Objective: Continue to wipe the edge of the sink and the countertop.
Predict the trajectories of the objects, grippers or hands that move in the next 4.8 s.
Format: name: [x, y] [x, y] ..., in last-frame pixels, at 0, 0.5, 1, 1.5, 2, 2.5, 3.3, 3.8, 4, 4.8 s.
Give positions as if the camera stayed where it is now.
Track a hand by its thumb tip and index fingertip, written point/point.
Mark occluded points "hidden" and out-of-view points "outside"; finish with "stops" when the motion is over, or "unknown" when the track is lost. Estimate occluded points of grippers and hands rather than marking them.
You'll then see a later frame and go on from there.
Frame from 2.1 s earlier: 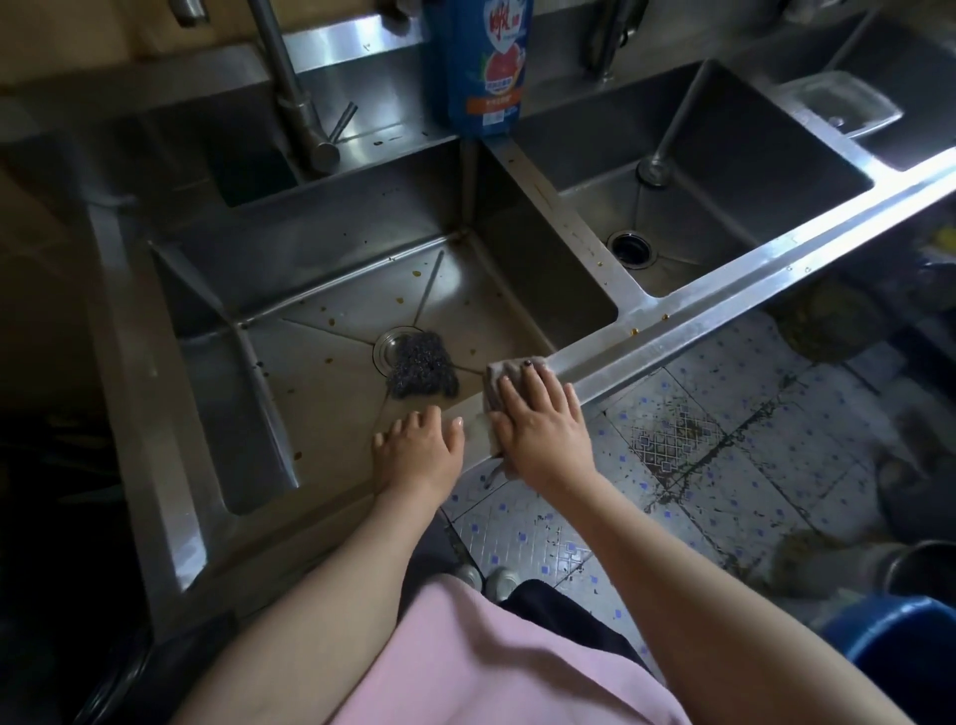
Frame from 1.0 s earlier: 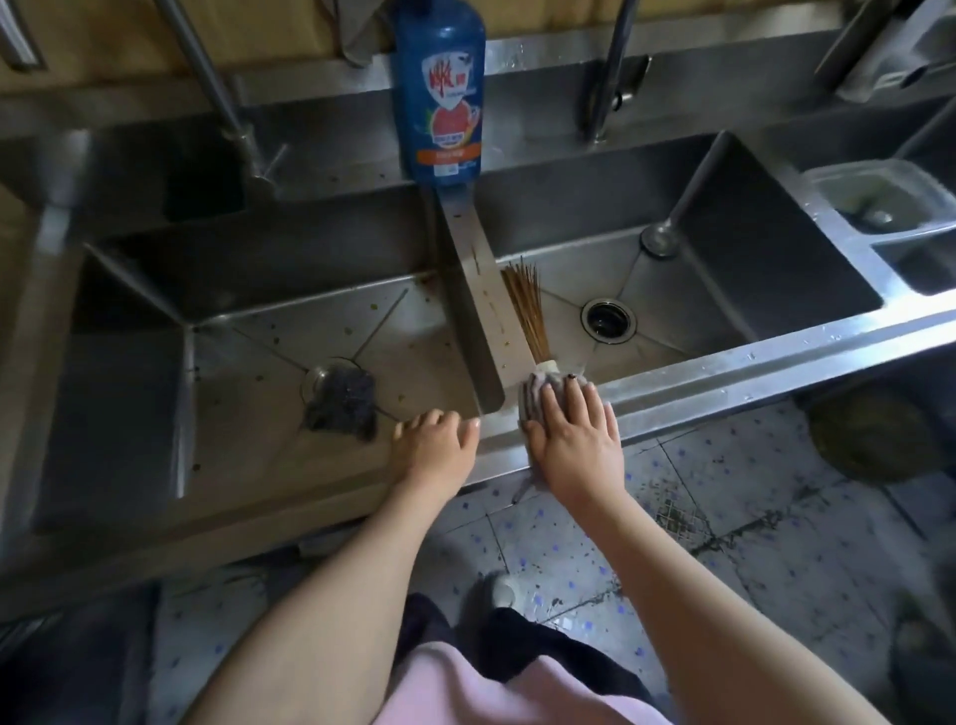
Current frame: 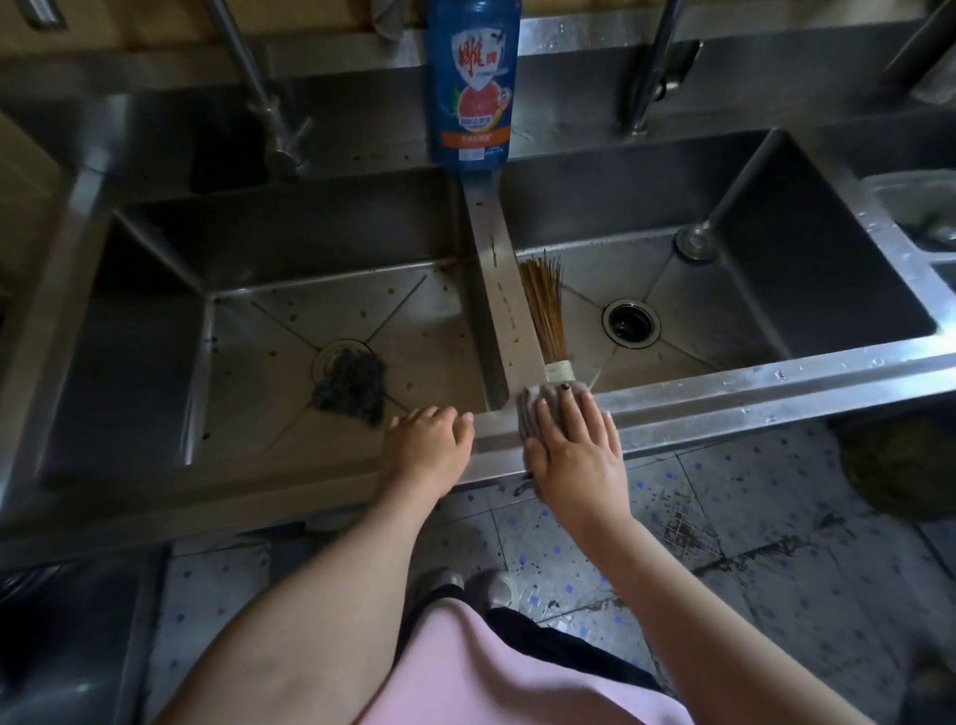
gray cleaning cloth: [548, 411] [528, 383] [527, 404] [517, 350] [507, 310] [498, 266] [490, 240] [502, 275] [495, 258] [543, 350]
left hand: [461, 410]/[454, 426] [462, 414]/[454, 428] [463, 412]/[451, 431] [483, 399]/[469, 424] [490, 382]/[481, 411] [483, 381]/[468, 417] [484, 384]/[466, 417] [479, 382]/[469, 405] [481, 382]/[468, 410] [464, 369]/[463, 400]
right hand: [532, 433]/[540, 392] [513, 394]/[519, 351] [514, 429]/[516, 389] [504, 367]/[504, 328] [495, 330]/[497, 295] [483, 286]/[486, 252] [475, 261]/[478, 227] [488, 300]/[491, 266] [481, 278]/[483, 247] [549, 342]/[533, 319]

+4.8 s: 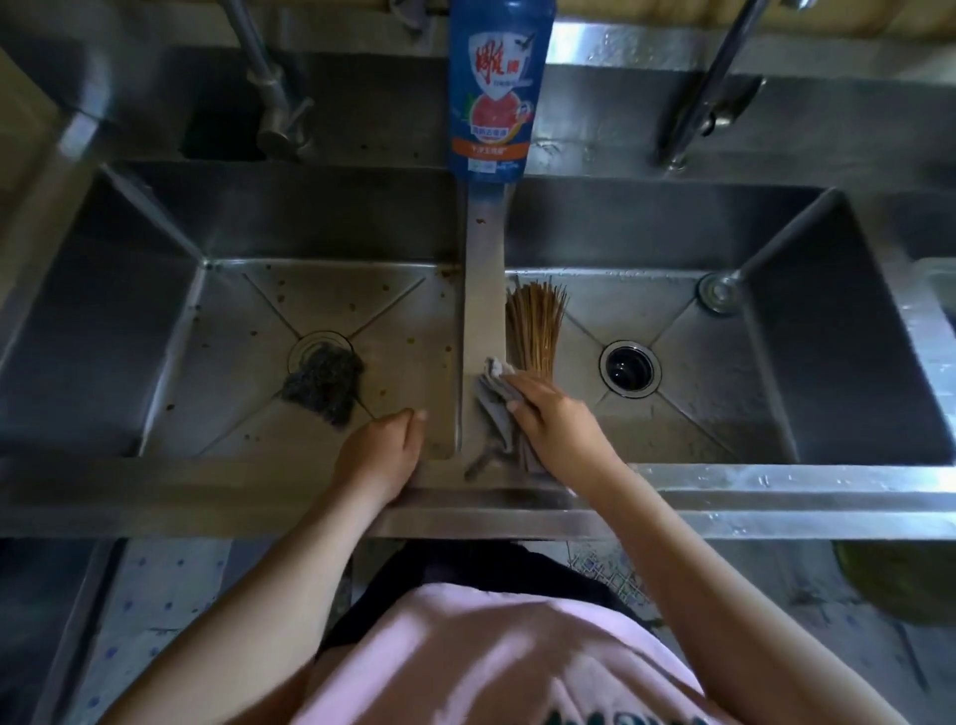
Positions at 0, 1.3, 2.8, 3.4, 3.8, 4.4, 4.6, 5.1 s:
gray cleaning cloth: [505, 407] [504, 477] [484, 315] [480, 258] [478, 213] [480, 229] [482, 205] [486, 233]
left hand: [420, 408]/[414, 440] [398, 458]/[400, 460] [464, 362]/[476, 371] [468, 281]/[485, 295] [465, 283]/[479, 305] [465, 276]/[481, 291] [464, 281]/[479, 309] [466, 275]/[481, 290]
right hand: [511, 400]/[502, 369] [474, 495]/[491, 464] [485, 308]/[489, 298] [468, 272]/[470, 245] [469, 227]/[473, 200] [472, 247]/[475, 220] [470, 221]/[476, 194] [476, 248]/[483, 220]

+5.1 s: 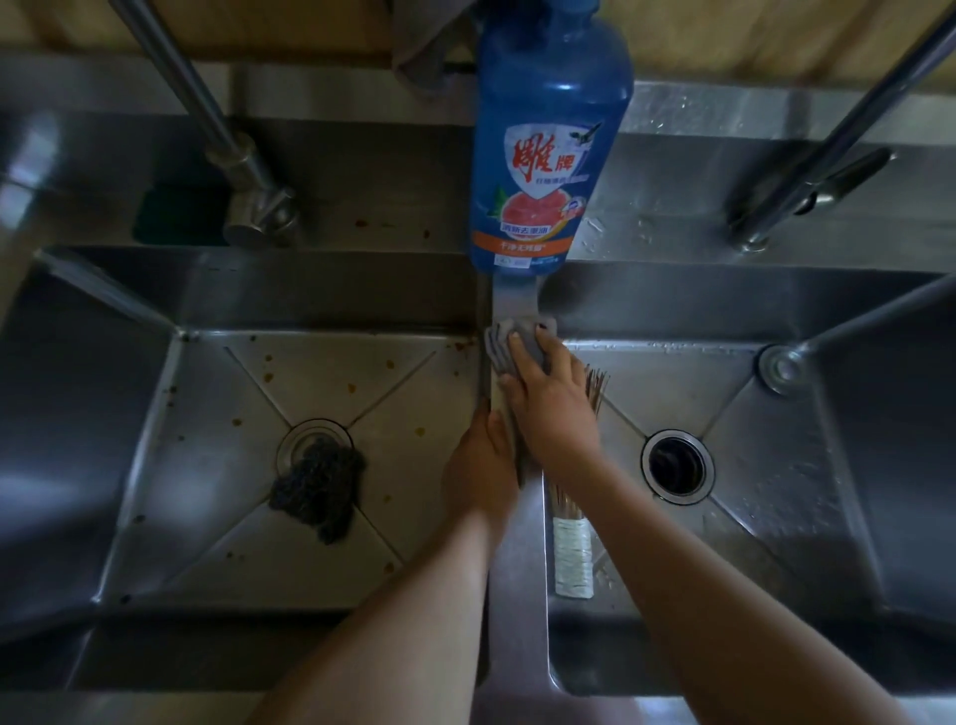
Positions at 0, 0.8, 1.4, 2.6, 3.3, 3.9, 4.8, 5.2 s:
gray cleaning cloth: [517, 347] [521, 371] [521, 459] [54, 675] [246, 314] [330, 238] [326, 217] [372, 226]
left hand: [492, 408]/[510, 414] [492, 405]/[505, 409] [445, 484]/[432, 463] outside [159, 304]/[138, 281] [295, 291]/[297, 269] [317, 285]/[314, 231] [318, 298]/[315, 239]
right hand: [504, 370]/[513, 326] [505, 392]/[512, 341] [522, 457]/[523, 404] outside/[22, 531] [245, 279]/[244, 238] [321, 205]/[347, 181] [316, 234]/[325, 221] [361, 245]/[376, 228]

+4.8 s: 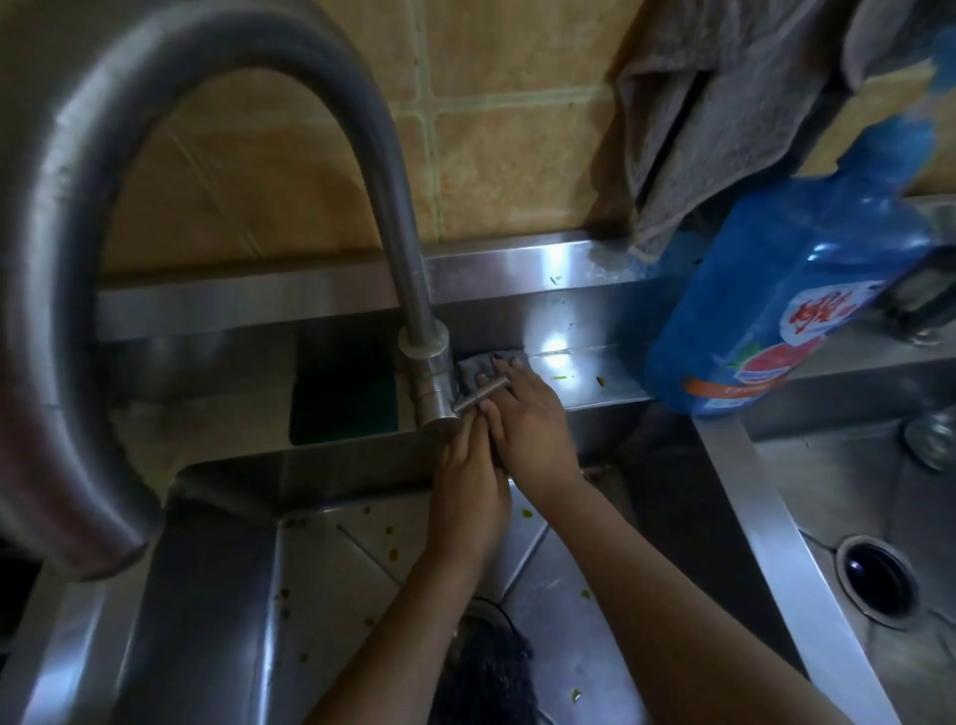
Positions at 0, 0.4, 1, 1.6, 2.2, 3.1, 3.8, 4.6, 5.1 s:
gray cleaning cloth: [493, 381] [536, 381] [523, 386] [595, 381] [590, 377] [581, 442] [449, 657] [32, 683] [110, 522]
left hand: [495, 458]/[483, 399] [493, 471]/[482, 406] [512, 457]/[485, 398] [518, 441]/[484, 394] [512, 441]/[482, 398] [474, 488]/[462, 456] [218, 692]/[226, 615] outside [83, 504]/[99, 461]
right hand: [488, 402]/[487, 384] [529, 403]/[538, 381] [511, 411]/[512, 382] [575, 401]/[594, 355] [564, 412]/[584, 353] [582, 431]/[565, 408] [444, 646]/[430, 572] [36, 664]/[23, 603] [105, 499]/[116, 450]

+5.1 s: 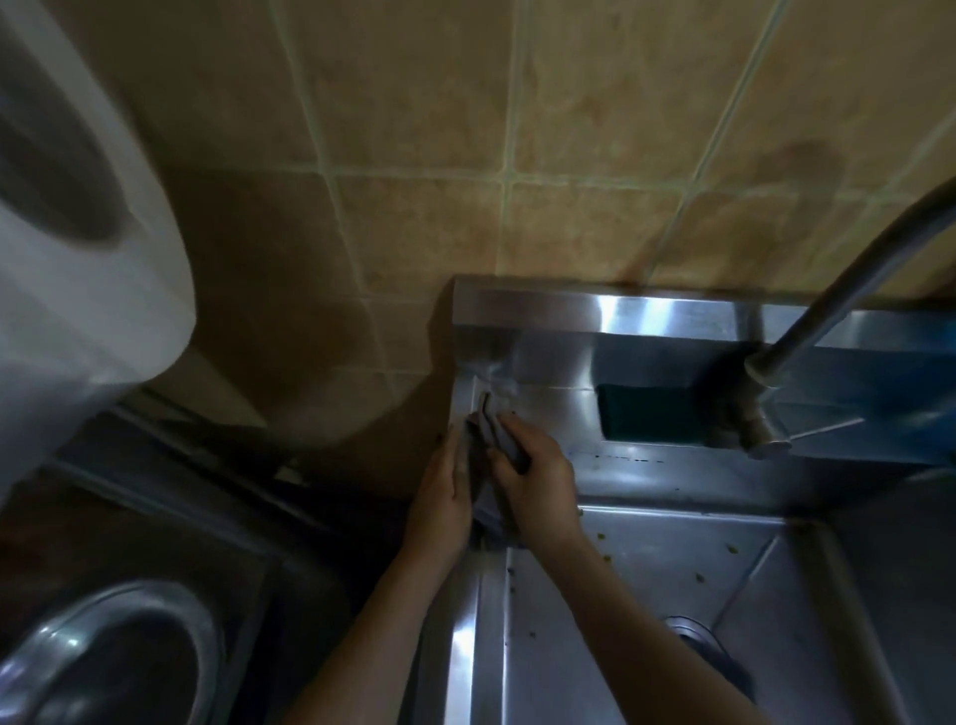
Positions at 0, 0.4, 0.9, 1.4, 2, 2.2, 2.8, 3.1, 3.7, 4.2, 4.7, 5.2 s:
gray cleaning cloth: [491, 471] [494, 433] [538, 404] [547, 404] [546, 404] [525, 406] [528, 423] [548, 460] [664, 593] outside outside outside
left hand: [461, 452]/[462, 420] [467, 450]/[456, 411] [462, 454]/[452, 414] [464, 452]/[450, 413] [463, 453]/[451, 414] [463, 454]/[449, 415] [461, 453]/[449, 414] [462, 451]/[452, 412] [483, 487]/[489, 454] [573, 585]/[597, 529] outside/[761, 720] outside
right hand: [492, 452]/[497, 414] [483, 440]/[486, 405] [527, 425]/[537, 381] [531, 432]/[541, 383] [534, 430]/[540, 386] [515, 445]/[518, 405] [546, 463]/[535, 429] [554, 435]/[545, 411] [706, 531]/[677, 505] outside outside outside

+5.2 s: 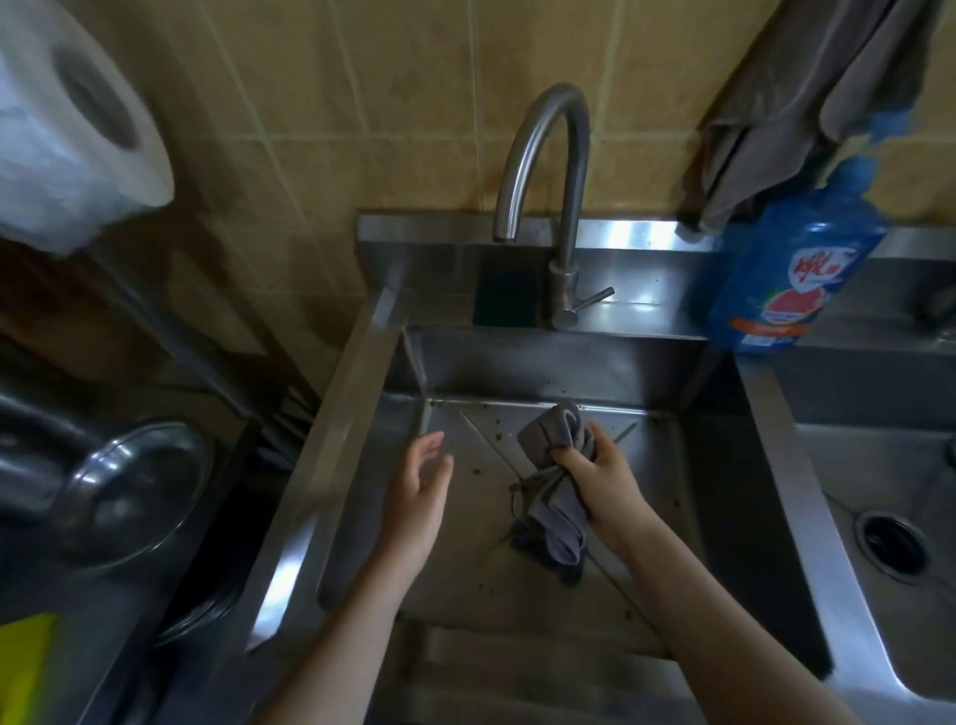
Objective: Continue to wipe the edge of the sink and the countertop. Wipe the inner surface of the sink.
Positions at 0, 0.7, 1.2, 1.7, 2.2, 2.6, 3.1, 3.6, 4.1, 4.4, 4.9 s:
gray cleaning cloth: [556, 481] [485, 476] [486, 472] [474, 490] [476, 496] [473, 491] [474, 463] [475, 476] [478, 468] [479, 466] [493, 453]
left hand: [448, 454]/[445, 430] [458, 465]/[464, 459] [453, 463]/[479, 486] [428, 502]/[434, 516] [435, 500]/[429, 484] [451, 515]/[435, 491] [462, 524]/[432, 491] [459, 519]/[431, 493] [460, 520]/[432, 490] [461, 522]/[431, 491] [449, 500]/[431, 469]
right hand: [551, 449]/[554, 428] [481, 461]/[481, 441] [477, 448]/[476, 439] [477, 475]/[480, 455] [462, 501]/[463, 478] [456, 492]/[455, 464] [462, 466]/[464, 439] [458, 485]/[463, 451] [461, 485]/[466, 453] [466, 482]/[467, 449] [482, 467]/[485, 437]

